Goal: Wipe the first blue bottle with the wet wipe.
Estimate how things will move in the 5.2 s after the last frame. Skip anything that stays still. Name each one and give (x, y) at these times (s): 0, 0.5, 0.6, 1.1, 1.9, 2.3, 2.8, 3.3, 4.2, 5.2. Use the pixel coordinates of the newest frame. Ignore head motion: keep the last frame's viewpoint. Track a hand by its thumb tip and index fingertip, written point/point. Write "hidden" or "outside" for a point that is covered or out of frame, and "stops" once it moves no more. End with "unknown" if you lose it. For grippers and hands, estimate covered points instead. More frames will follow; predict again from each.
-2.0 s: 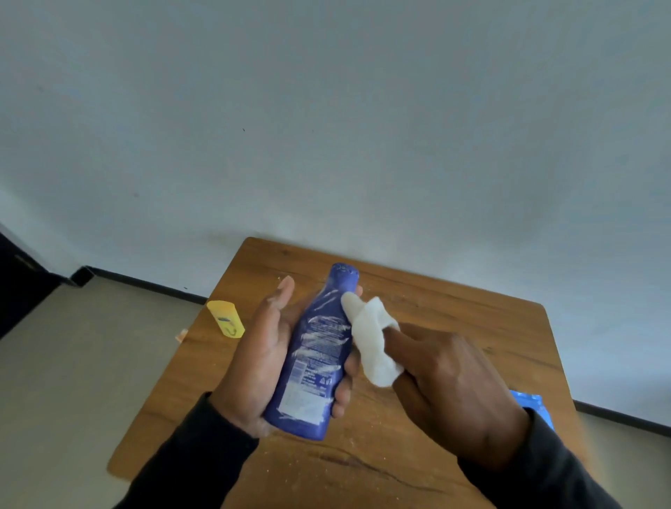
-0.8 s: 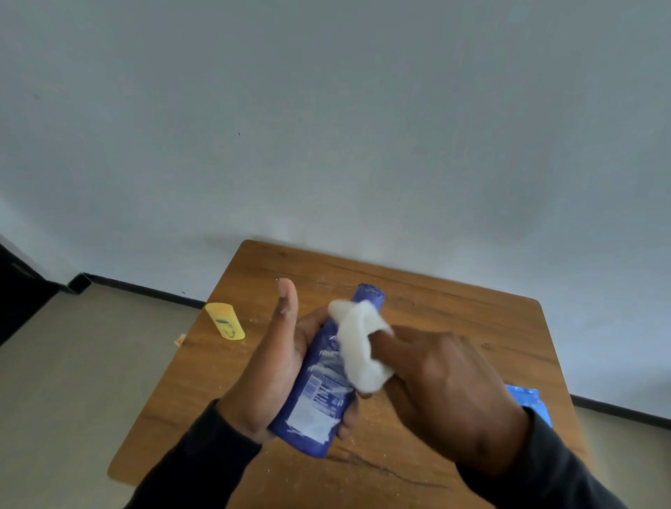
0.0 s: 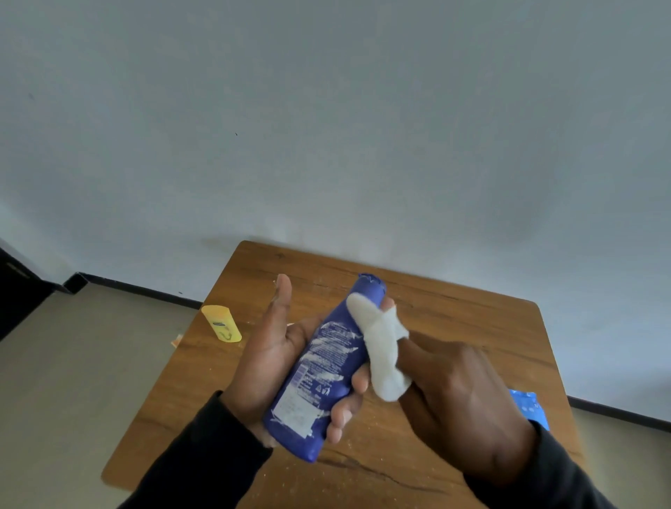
blue lotion bottle: (326, 369) (340, 369) (340, 373) (345, 373) (350, 367) (355, 352) (354, 376) (353, 378) (350, 359) (349, 341)
white wet wipe: (383, 346) (404, 348) (393, 376) (389, 378) (386, 368) (360, 376) (369, 359) (406, 340) (386, 402) (366, 417)
left hand: (292, 278)/(389, 326) (306, 279)/(402, 331) (306, 281)/(408, 322) (307, 282)/(407, 318) (306, 282)/(402, 310) (317, 293)/(403, 310) (332, 307)/(411, 340) (302, 286)/(408, 333) (295, 273)/(403, 306) (331, 287)/(395, 311)
right hand: (400, 370)/(394, 369) (417, 375)/(410, 374) (412, 392)/(401, 392) (415, 397)/(402, 393) (409, 394)/(384, 377) (394, 402)/(368, 374) (392, 393)/(383, 371) (420, 374)/(411, 360) (406, 421)/(374, 410) (395, 438)/(361, 414)

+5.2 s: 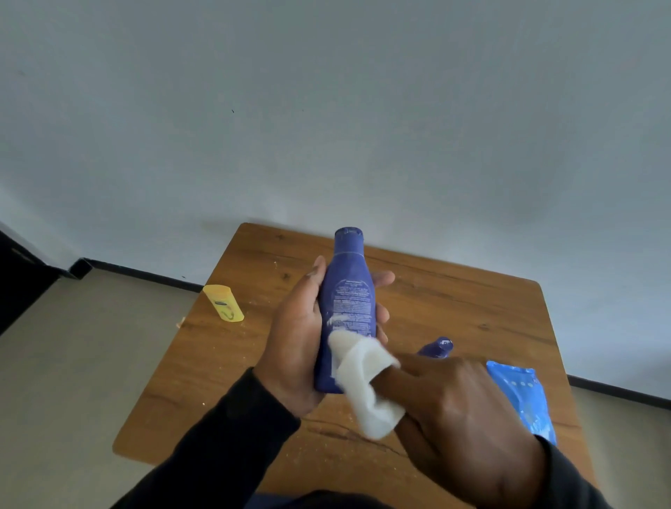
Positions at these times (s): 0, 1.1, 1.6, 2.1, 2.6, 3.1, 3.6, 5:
blue lotion bottle: (347, 312) (343, 317) (344, 319) (339, 313) (332, 303) (316, 298) (316, 302) (275, 287)
white wet wipe: (363, 382) (373, 316) (352, 345) (378, 343) (373, 345) (359, 371) (360, 371) (307, 379)
left hand: (329, 258)/(393, 282) (290, 260)/(390, 278) (300, 257)/(393, 294) (302, 244)/(381, 273) (315, 249)/(378, 266) (301, 248)/(360, 264) (300, 253)/(356, 265) (235, 241)/(288, 257)
right hand: (391, 402)/(358, 378) (389, 347)/(379, 337) (375, 371)/(365, 360) (395, 376)/(385, 369) (391, 373)/(383, 370) (388, 403)/(383, 408) (381, 395)/(384, 412) (334, 414)/(317, 404)

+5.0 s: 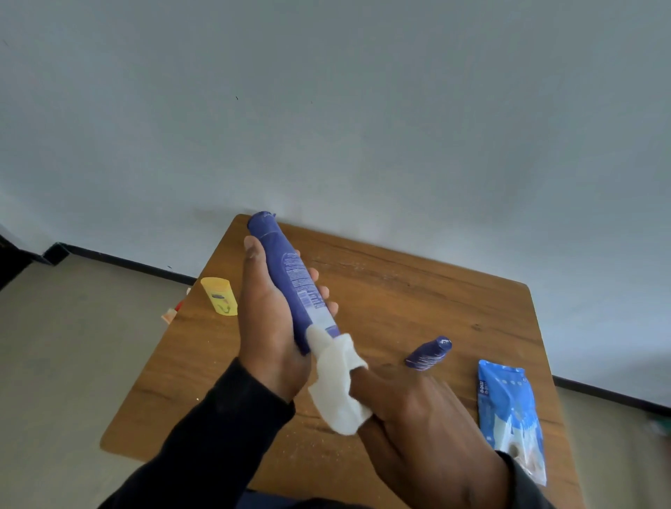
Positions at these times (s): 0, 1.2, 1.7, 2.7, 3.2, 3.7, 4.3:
blue lotion bottle: (294, 283) (231, 277) (214, 280) (154, 327) (159, 323) (163, 322) (164, 314)
white wet wipe: (335, 380) (200, 325) (239, 281) (203, 272) (178, 305) (175, 312) (192, 321)
left hand: (256, 235)/(306, 254) (214, 236)/(260, 253) (213, 243)/(258, 254) (142, 234)/(230, 289) (132, 231)/(234, 301) (139, 229)/(239, 304) (136, 223)/(239, 283)
right hand: (363, 415)/(348, 405) (217, 342)/(197, 320) (234, 315)/(230, 319) (210, 302)/(206, 293) (196, 336)/(188, 314) (194, 341)/(179, 327) (206, 347)/(195, 333)

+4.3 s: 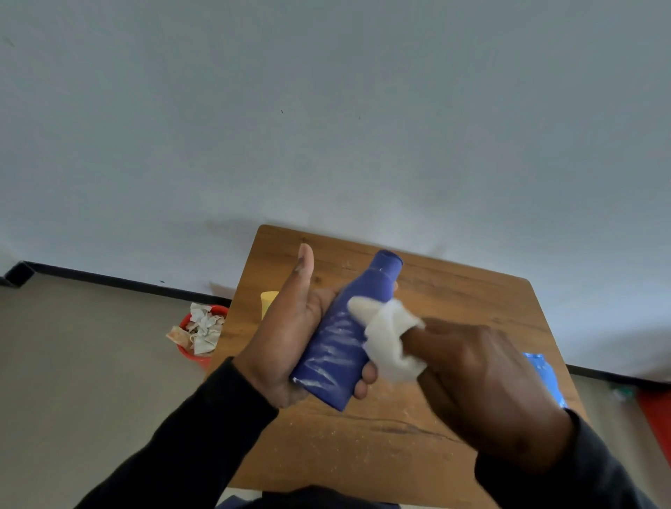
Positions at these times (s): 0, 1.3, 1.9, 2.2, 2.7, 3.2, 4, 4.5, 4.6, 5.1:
blue lotion bottle: (346, 333) (353, 318) (359, 329) (363, 340) (352, 318) (344, 302) (337, 290) (335, 284) (328, 277) (330, 275)
white wet wipe: (389, 337) (369, 360) (367, 353) (381, 316) (377, 343) (373, 360) (347, 379) (347, 336) (362, 328) (357, 356)
left hand: (314, 247)/(405, 298) (326, 251)/(391, 285) (314, 266)/(401, 279) (327, 267)/(414, 300) (300, 247)/(385, 270) (285, 239)/(378, 265) (272, 234)/(363, 258) (289, 242)/(359, 254) (284, 240)/(344, 241) (297, 241)/(346, 241)
right hand: (416, 359)/(395, 348) (397, 385)/(377, 369) (392, 379)/(380, 366) (397, 355)/(385, 331) (397, 371)/(386, 356) (389, 391)/(376, 380) (366, 411)/(355, 397) (358, 367)/(352, 360) (371, 362)/(368, 353) (366, 391)/(355, 368)

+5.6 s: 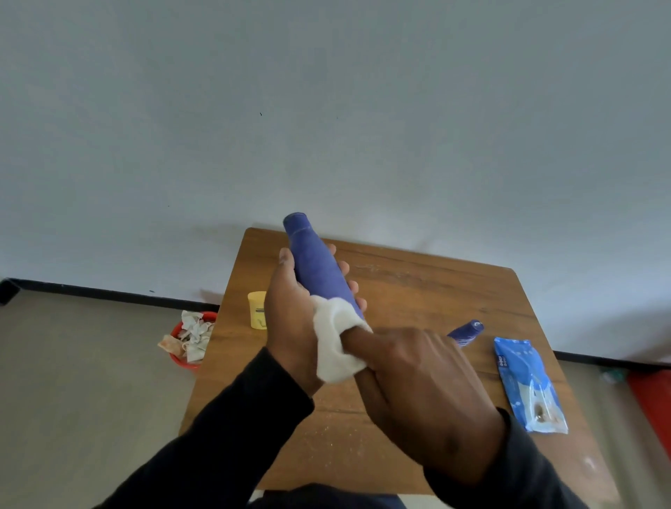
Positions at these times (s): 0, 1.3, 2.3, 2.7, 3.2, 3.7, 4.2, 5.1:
blue lotion bottle: (322, 276) (361, 305) (363, 308) (365, 308) (354, 304) (345, 301) (315, 283) (317, 286)
white wet wipe: (335, 336) (432, 257) (412, 284) (417, 280) (406, 273) (382, 273) (376, 317) (342, 345)
left hand: (290, 244)/(337, 245) (407, 303)/(387, 287) (388, 323)/(383, 305) (394, 327)/(388, 306) (384, 320)/(376, 291) (372, 318)/(366, 295) (310, 245)/(325, 255) (312, 250)/(329, 260)
right hand: (348, 359)/(336, 346) (429, 278)/(418, 299) (418, 308)/(416, 332) (422, 304)/(430, 339) (413, 299)/(420, 326) (397, 299)/(405, 318) (373, 349)/(372, 356) (353, 381)/(346, 367)

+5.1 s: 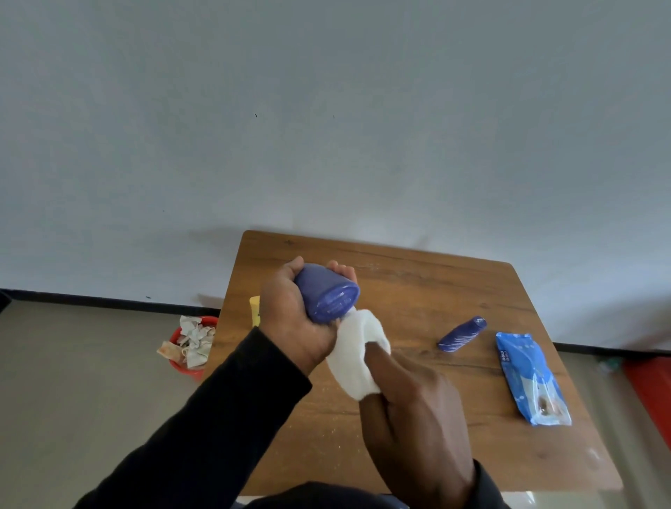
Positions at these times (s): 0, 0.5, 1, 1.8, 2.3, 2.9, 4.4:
blue lotion bottle: (325, 291) (328, 301) (322, 299) (327, 302) (348, 304) (394, 348) (405, 316)
white wet wipe: (355, 351) (380, 307) (343, 336) (432, 290) (421, 307) (483, 286) (414, 348)
left hand: (319, 254)/(336, 264) (315, 259)/(336, 267) (312, 263)/(334, 278) (310, 262)/(330, 273) (321, 253)/(370, 266) (432, 351)/(413, 338) (410, 327)/(408, 313)
right hand: (369, 387)/(361, 374) (382, 323)/(381, 334) (344, 363)/(353, 368) (432, 312)/(418, 325) (428, 329)/(421, 341) (487, 299)/(472, 314) (413, 342)/(406, 335)

